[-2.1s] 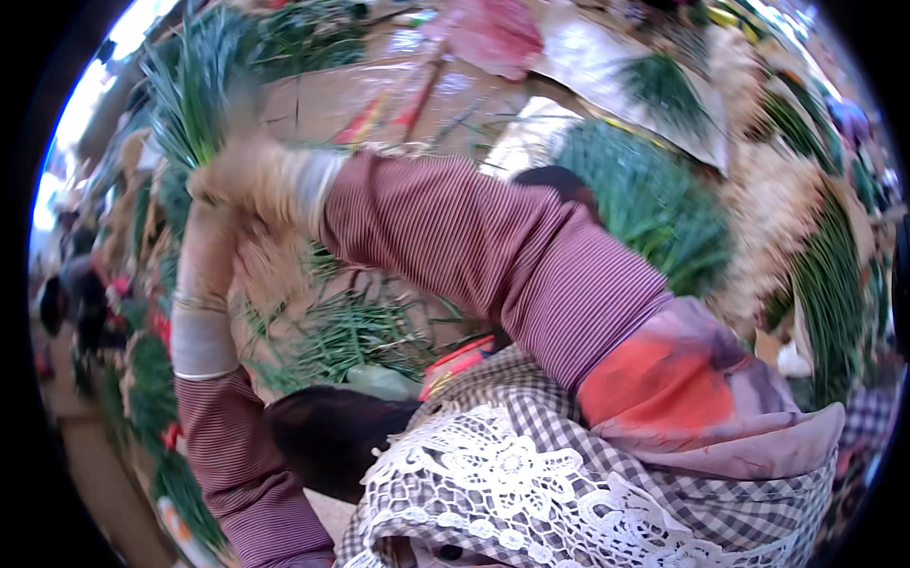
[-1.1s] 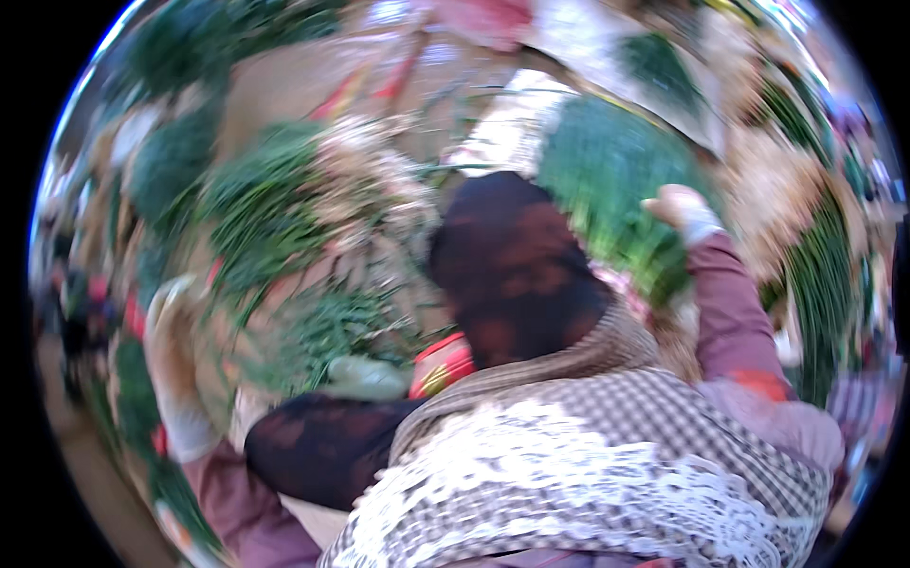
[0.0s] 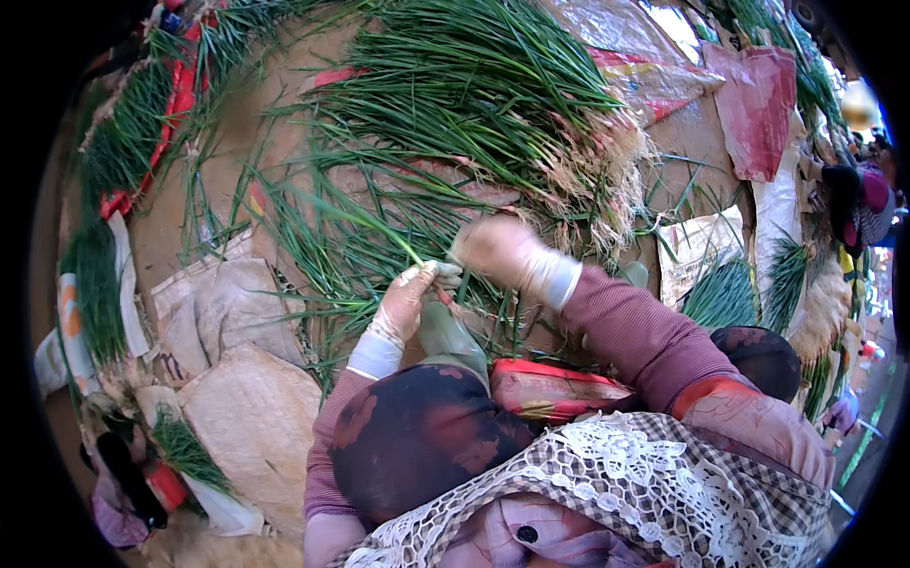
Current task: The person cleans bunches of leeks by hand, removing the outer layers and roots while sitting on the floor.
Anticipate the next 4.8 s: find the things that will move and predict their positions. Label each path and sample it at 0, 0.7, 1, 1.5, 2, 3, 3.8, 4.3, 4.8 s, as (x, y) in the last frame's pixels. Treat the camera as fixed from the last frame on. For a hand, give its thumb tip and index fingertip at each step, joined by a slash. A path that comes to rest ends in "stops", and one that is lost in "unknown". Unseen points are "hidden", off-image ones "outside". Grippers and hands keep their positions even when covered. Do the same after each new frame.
bunch of green leeks: (373, 224) (396, 238) (407, 237) (410, 236) (358, 243) (345, 237) (393, 228) (344, 224) (342, 243)
left hand: (429, 267)/(450, 268) (436, 275)/(447, 278) (452, 286)/(461, 290) (457, 291)/(463, 304) (407, 270)/(429, 260) (399, 262)/(412, 255) (436, 267)/(447, 270) (407, 260)/(416, 254) (402, 262)/(421, 258)
right hand: (464, 260)/(470, 255) (456, 296)/(466, 295) (442, 239)/(436, 250) (427, 250)/(440, 255) (496, 215)/(501, 202) (489, 252)/(500, 244) (450, 291)/(464, 280) (457, 242)/(469, 236) (443, 229)/(454, 222)

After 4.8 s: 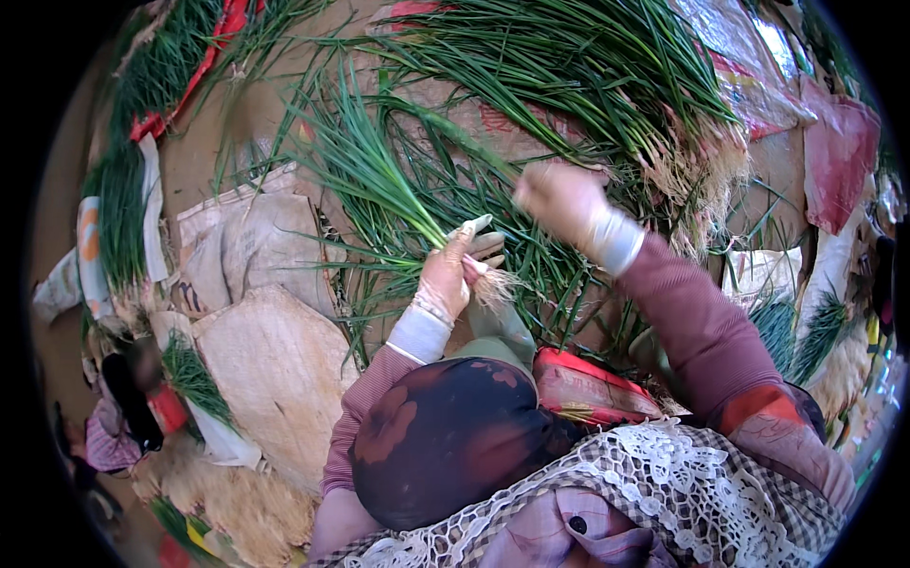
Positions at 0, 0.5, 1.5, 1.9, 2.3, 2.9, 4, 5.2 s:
bunch of green leeks: (395, 196) (429, 189) (444, 194) (356, 185) (413, 203) (433, 197) (442, 199) (449, 202)
left hand: (463, 228)/(483, 226) (493, 249)/(505, 251) (495, 254)/(505, 256) (447, 229)/(457, 221) (473, 243)/(487, 239) (477, 245)/(483, 264) (493, 253)/(500, 252) (493, 254)/(508, 256)
right hand: (516, 200)/(528, 195) (499, 196)/(513, 202) (497, 233)/(497, 231) (545, 197)/(559, 195) (516, 245)/(522, 235) (475, 212)/(488, 222) (513, 293)/(523, 283) (540, 242)/(547, 233)

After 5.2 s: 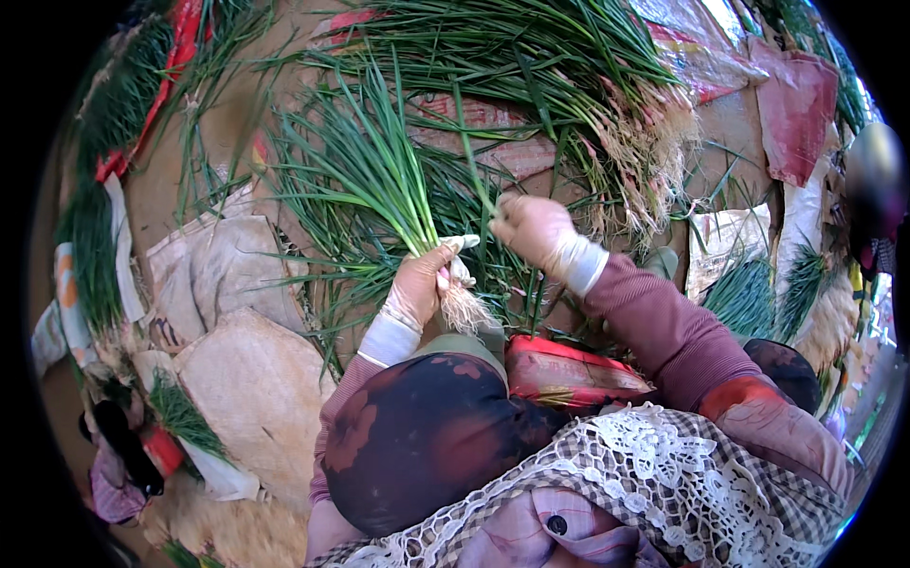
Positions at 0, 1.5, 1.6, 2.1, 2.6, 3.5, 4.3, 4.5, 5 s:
bunch of green leeks: (402, 199) (353, 205) (360, 197) (390, 193) (376, 199) (399, 194) (404, 181) (382, 182) (400, 196)
left hand: (451, 245)/(467, 246) (415, 242)/(435, 235) (424, 238)/(445, 231) (450, 239)/(458, 230) (425, 236)/(436, 229) (441, 245)/(460, 243) (459, 241)/(464, 242) (441, 240)/(443, 237) (440, 255)/(456, 250)
right hand: (498, 227)/(504, 218) (540, 158)/(549, 162) (538, 161)/(550, 162) (480, 263)/(487, 251) (459, 247)/(466, 241) (446, 181)/(435, 203) (440, 187)/(446, 182) (428, 224)/(424, 232) (501, 182)/(510, 173)

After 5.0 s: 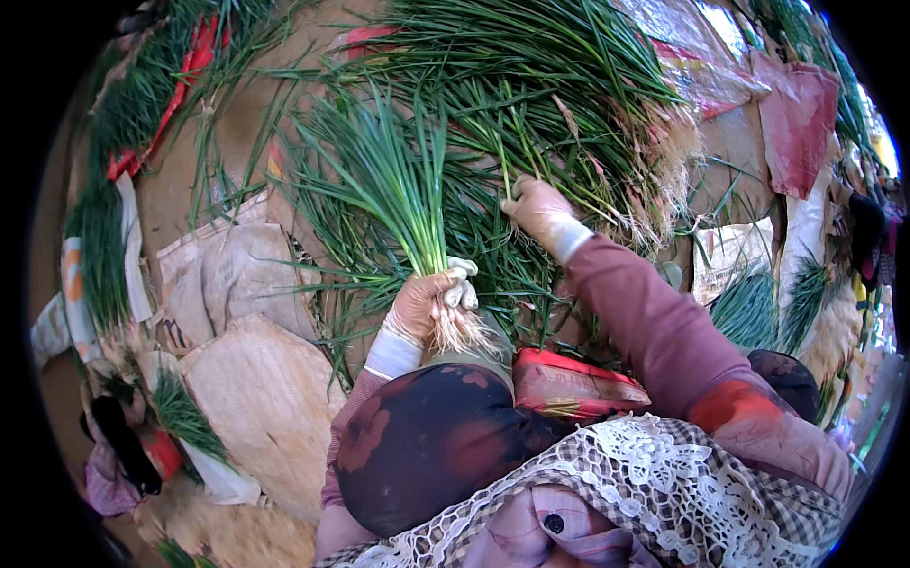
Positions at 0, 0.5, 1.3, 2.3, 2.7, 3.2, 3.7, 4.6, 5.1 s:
bunch of green leeks: (412, 213) (361, 208) (404, 208) (398, 217) (411, 215) (376, 209) (382, 217) (392, 223) (400, 221)
left hand: (451, 270)/(465, 266) (414, 255)/(422, 246) (450, 260)/(466, 257) (450, 260)/(453, 262) (461, 268)/(466, 261) (411, 260)/(416, 239) (433, 250)/(447, 249) (444, 262)/(459, 262) (453, 263)/(457, 270)
right hand: (508, 200)/(517, 191) (525, 171)/(537, 167) (456, 210)/(449, 229) (493, 189)/(490, 203) (471, 245)/(480, 235) (542, 193)/(529, 188) (528, 214)/(534, 213) (462, 230)/(462, 249) (481, 254)/(477, 243)

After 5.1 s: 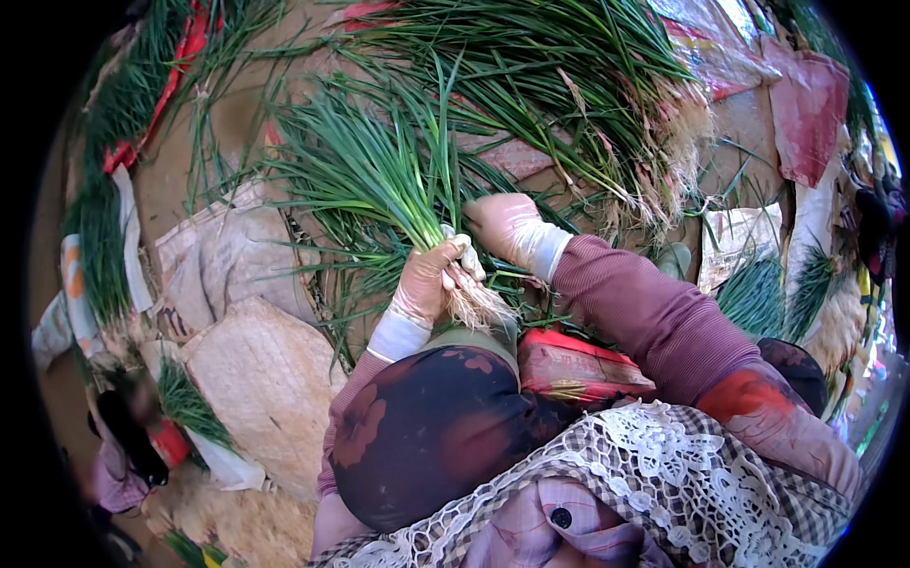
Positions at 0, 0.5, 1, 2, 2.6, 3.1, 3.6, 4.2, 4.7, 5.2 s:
bunch of green leeks: (401, 196) (395, 196) (425, 195) (391, 191) (408, 184) (433, 194) (317, 193) (389, 192) (399, 206) (413, 197)
left hand: (458, 239)/(461, 247) (454, 235)/(459, 232) (467, 235)/(477, 228) (449, 237)/(461, 238) (460, 219)/(461, 235) (486, 254)/(501, 256) (387, 240)/(408, 214) (448, 233)/(459, 233) (452, 253)/(462, 253) (476, 256)/(480, 257)
right hand: (486, 230)/(482, 219) (510, 166)/(504, 186) (474, 155)/(463, 177) (504, 217)/(514, 221) (526, 192)/(537, 203) (591, 223)/(590, 221) (569, 86)/(578, 79) (479, 258)/(478, 249) (465, 206)/(471, 200) (431, 182)/(450, 167)

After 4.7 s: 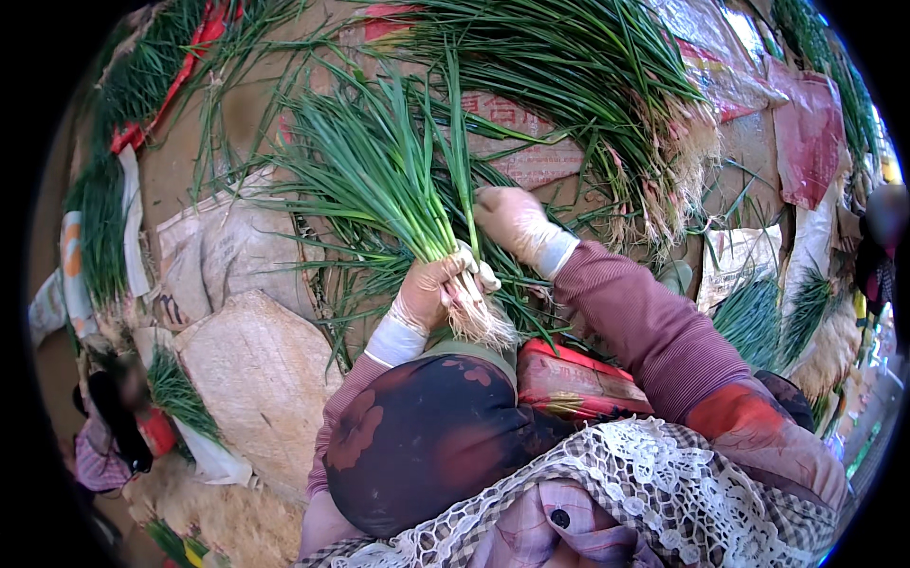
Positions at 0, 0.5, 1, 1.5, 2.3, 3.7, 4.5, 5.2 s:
bunch of green leeks: (412, 206) (425, 199) (398, 192) (395, 183) (380, 179) (381, 185) (410, 192) (411, 182)
left hand: (462, 257)/(471, 257) (484, 262)/(488, 264) (442, 239)/(453, 237) (448, 257)/(456, 251) (439, 222)/(446, 221) (435, 220)/(433, 231) (461, 236)/(474, 237) (461, 231)/(467, 232)
right hand: (475, 212)/(481, 206) (445, 185)/(464, 172) (507, 187)/(508, 183) (714, 96)/(722, 96) (631, 130)/(628, 132) (510, 173)/(522, 173) (486, 196)/(479, 219) (484, 249)/(490, 245)

